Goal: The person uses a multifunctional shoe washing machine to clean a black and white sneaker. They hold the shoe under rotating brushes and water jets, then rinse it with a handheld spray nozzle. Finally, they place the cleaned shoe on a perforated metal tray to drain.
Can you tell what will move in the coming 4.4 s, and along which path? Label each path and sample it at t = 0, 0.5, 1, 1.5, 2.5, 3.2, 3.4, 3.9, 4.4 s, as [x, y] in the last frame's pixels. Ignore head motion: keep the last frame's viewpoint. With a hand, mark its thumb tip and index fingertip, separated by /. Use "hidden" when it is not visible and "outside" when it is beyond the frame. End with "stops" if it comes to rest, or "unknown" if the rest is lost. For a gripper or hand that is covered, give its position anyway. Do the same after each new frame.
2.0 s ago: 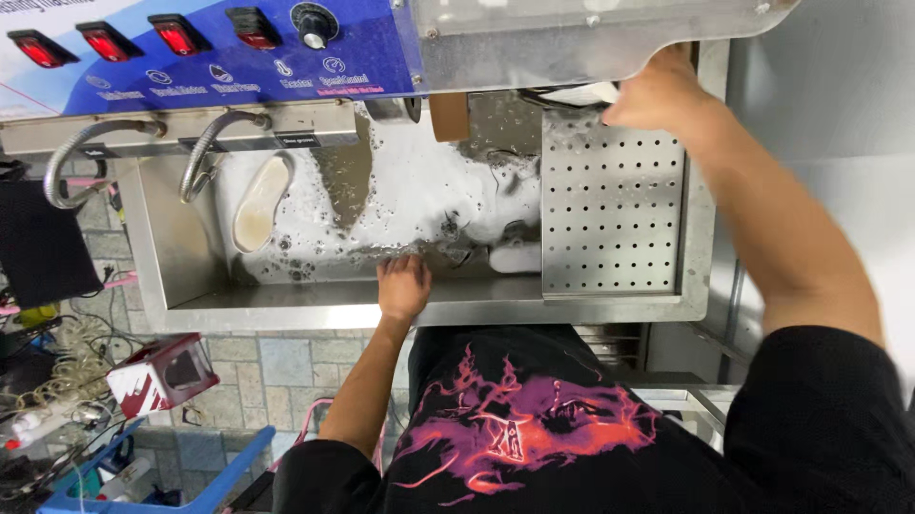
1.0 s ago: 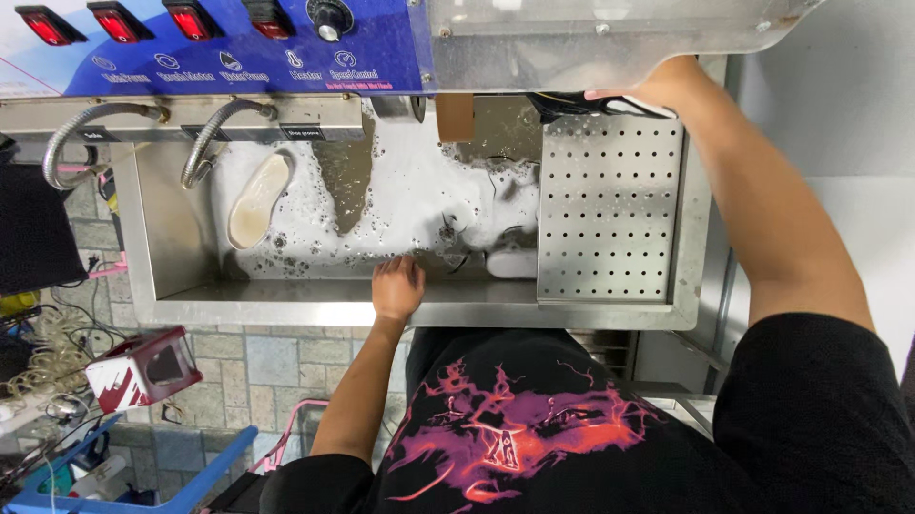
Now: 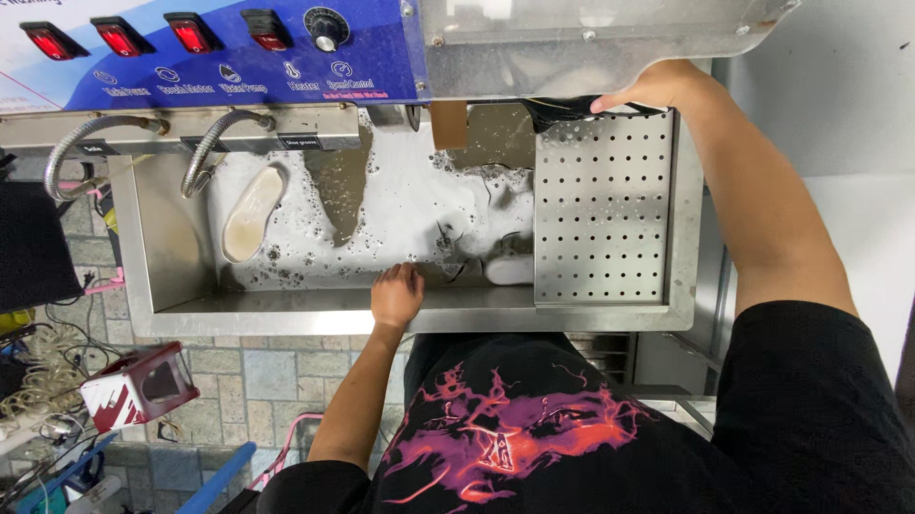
black and white sneaker: [586, 109] [568, 106] [564, 101] [561, 101] [567, 100] [574, 98] [557, 97] [582, 101] [553, 96]
right hand: [595, 115]/[616, 81] [590, 123]/[605, 60] [593, 123]/[599, 55] [594, 121]/[610, 61] [584, 100]/[606, 55] [596, 95]/[615, 46] [579, 92]/[607, 32] [606, 132]/[630, 55] [587, 109]/[612, 52]

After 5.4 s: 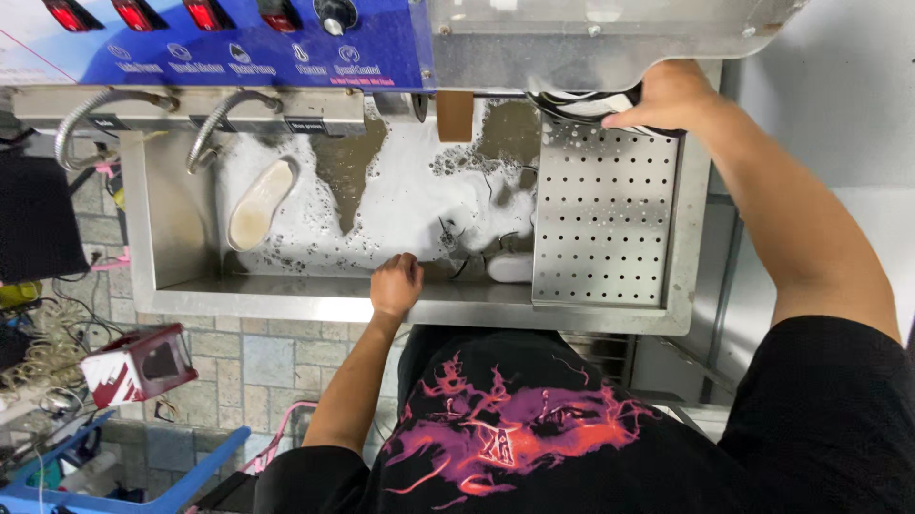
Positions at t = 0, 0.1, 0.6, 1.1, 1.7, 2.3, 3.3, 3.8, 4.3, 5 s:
black and white sneaker: [598, 107] [571, 102] [595, 112] [586, 109] [617, 112] [636, 157] [607, 168] [613, 165] [615, 162] [635, 164]
left hand: [417, 264]/[413, 263] [417, 265]/[413, 264] [417, 268]/[413, 267] [418, 266]/[414, 266] [556, 172]/[532, 111] [638, 140]/[641, 70] [626, 151]/[640, 69] [630, 148]/[637, 66] [632, 146]/[640, 64] [654, 143]/[657, 49]
right hand: [610, 126]/[619, 75] [590, 121]/[597, 71] [603, 128]/[617, 71] [594, 132]/[598, 82] [616, 128]/[648, 66] [630, 157]/[640, 120] [613, 167]/[607, 152] [619, 165]/[612, 150] [619, 164]/[615, 146] [642, 164]/[638, 147]

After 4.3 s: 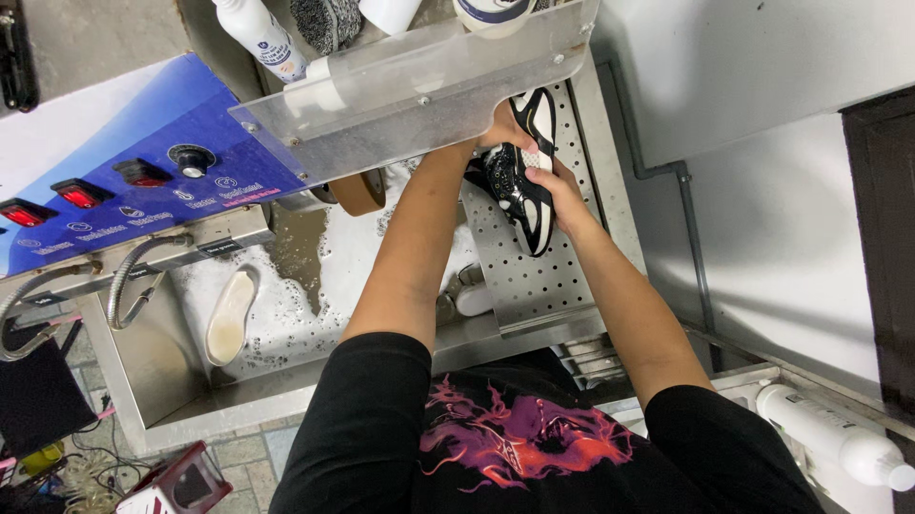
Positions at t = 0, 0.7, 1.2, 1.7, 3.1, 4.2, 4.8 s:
black and white sneaker: [526, 171] [545, 167] [529, 168] [514, 139] [539, 133] [538, 136] [527, 139]
left hand: [531, 154]/[514, 81] [552, 144]/[525, 63] [535, 147]/[519, 77] [459, 168]/[476, 164] [502, 146]/[499, 124] [505, 157]/[504, 139] [485, 150]/[491, 138]
right hand: [530, 172]/[526, 155] [550, 165]/[546, 149] [533, 168]/[533, 146] [493, 135]/[492, 98] [538, 139]/[527, 104] [538, 141]/[528, 100] [525, 144]/[518, 96]

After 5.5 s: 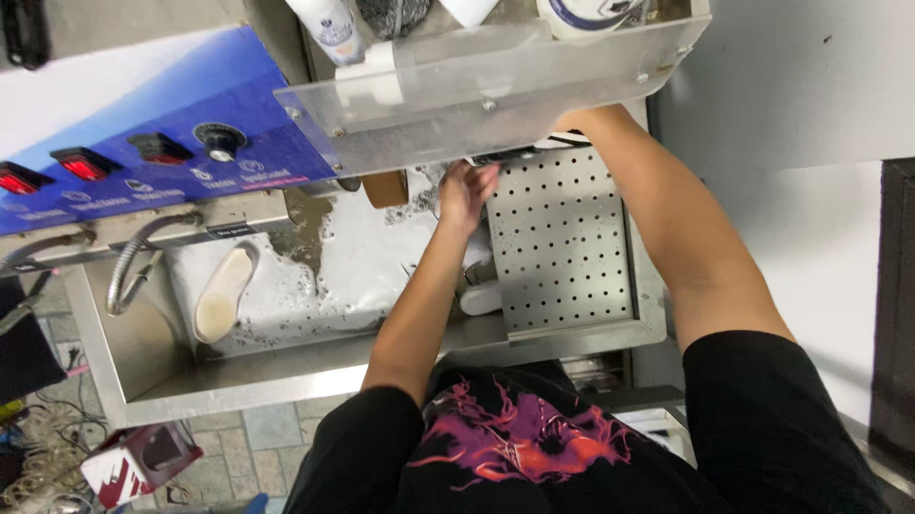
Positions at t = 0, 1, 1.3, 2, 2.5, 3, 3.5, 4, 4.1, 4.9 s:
black and white sneaker: [540, 146] [541, 148] [535, 145] [543, 136] [510, 136] [518, 137] [533, 124] [555, 120] [563, 113] [539, 126]
left hand: [465, 163]/[474, 156] [330, 325]/[328, 317] [329, 323]/[329, 320] [341, 315]/[332, 309] [346, 312]/[341, 311] [351, 310]/[351, 302] [348, 303]/[346, 298] [342, 309]/[339, 310] stops
right hand: [511, 119]/[522, 67] [534, 150]/[561, 136] [544, 155]/[549, 87] [545, 149]/[560, 65] [548, 156]/[546, 92] [550, 150]/[557, 87] [558, 135]/[556, 81] [572, 147]/[586, 75] [580, 149]/[595, 77] [571, 149]/[564, 87]

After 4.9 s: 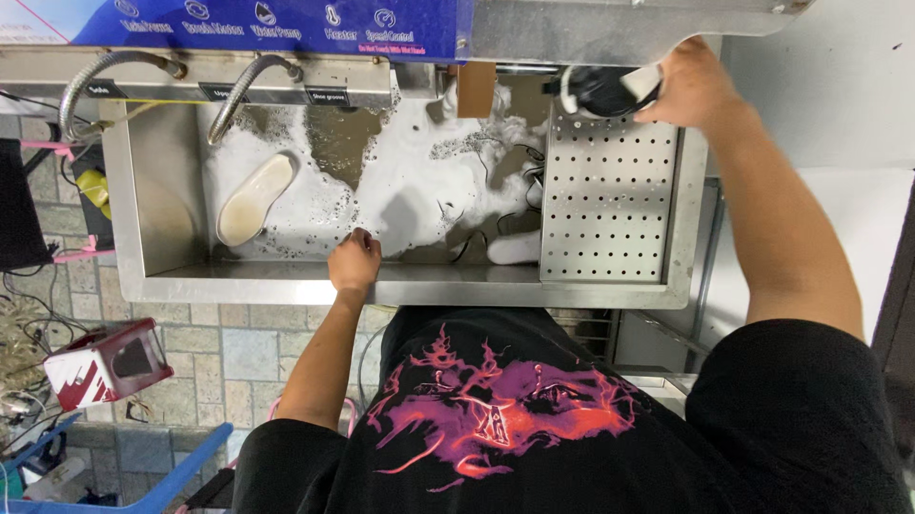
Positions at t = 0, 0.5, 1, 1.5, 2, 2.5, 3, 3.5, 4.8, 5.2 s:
black and white sneaker: [612, 90] [631, 90] [626, 94] [610, 96] [642, 102] [632, 101] [626, 97] [630, 94] [653, 98] [627, 86]
right hand: [637, 118]/[646, 55] [657, 114]/[678, 90] [616, 95]/[625, 49] [589, 91]/[593, 55] [638, 90]/[650, 66] [634, 111]/[655, 48] [631, 118]/[650, 58] [653, 118]/[668, 64] [662, 121]/[674, 56] [656, 112]/[672, 75]

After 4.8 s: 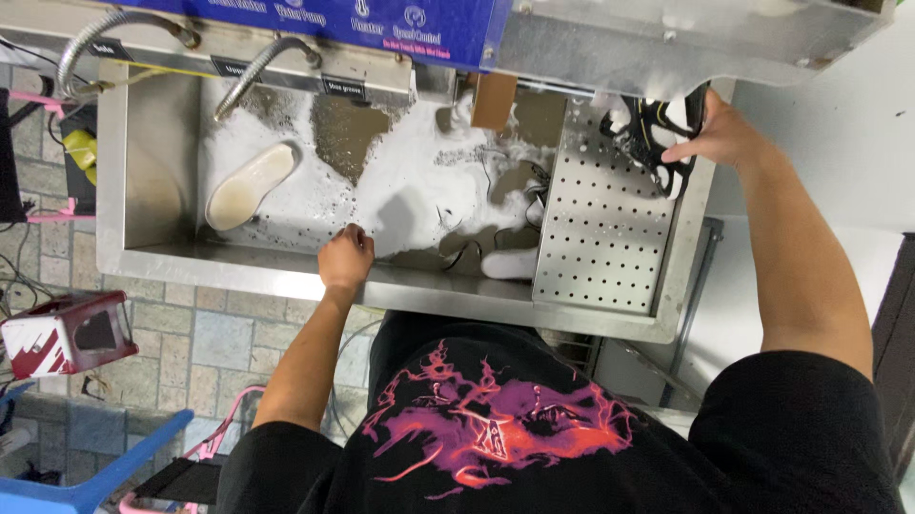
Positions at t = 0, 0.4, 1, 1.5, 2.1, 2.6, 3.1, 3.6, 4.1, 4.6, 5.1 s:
black and white sneaker: [661, 136] [637, 121] [653, 139] [666, 148] [608, 133] [589, 122] [624, 126] [609, 121] [613, 116] [594, 119] [608, 124]
right hand: [667, 159]/[684, 99] [663, 150]/[681, 116] [651, 113]/[657, 95] [671, 136]/[684, 127] [605, 91]/[610, 65] [588, 101]/[600, 63] [630, 163]/[649, 83] [627, 122]/[658, 75] [627, 152]/[666, 70] [624, 152]/[636, 87] [623, 129]/[641, 123]

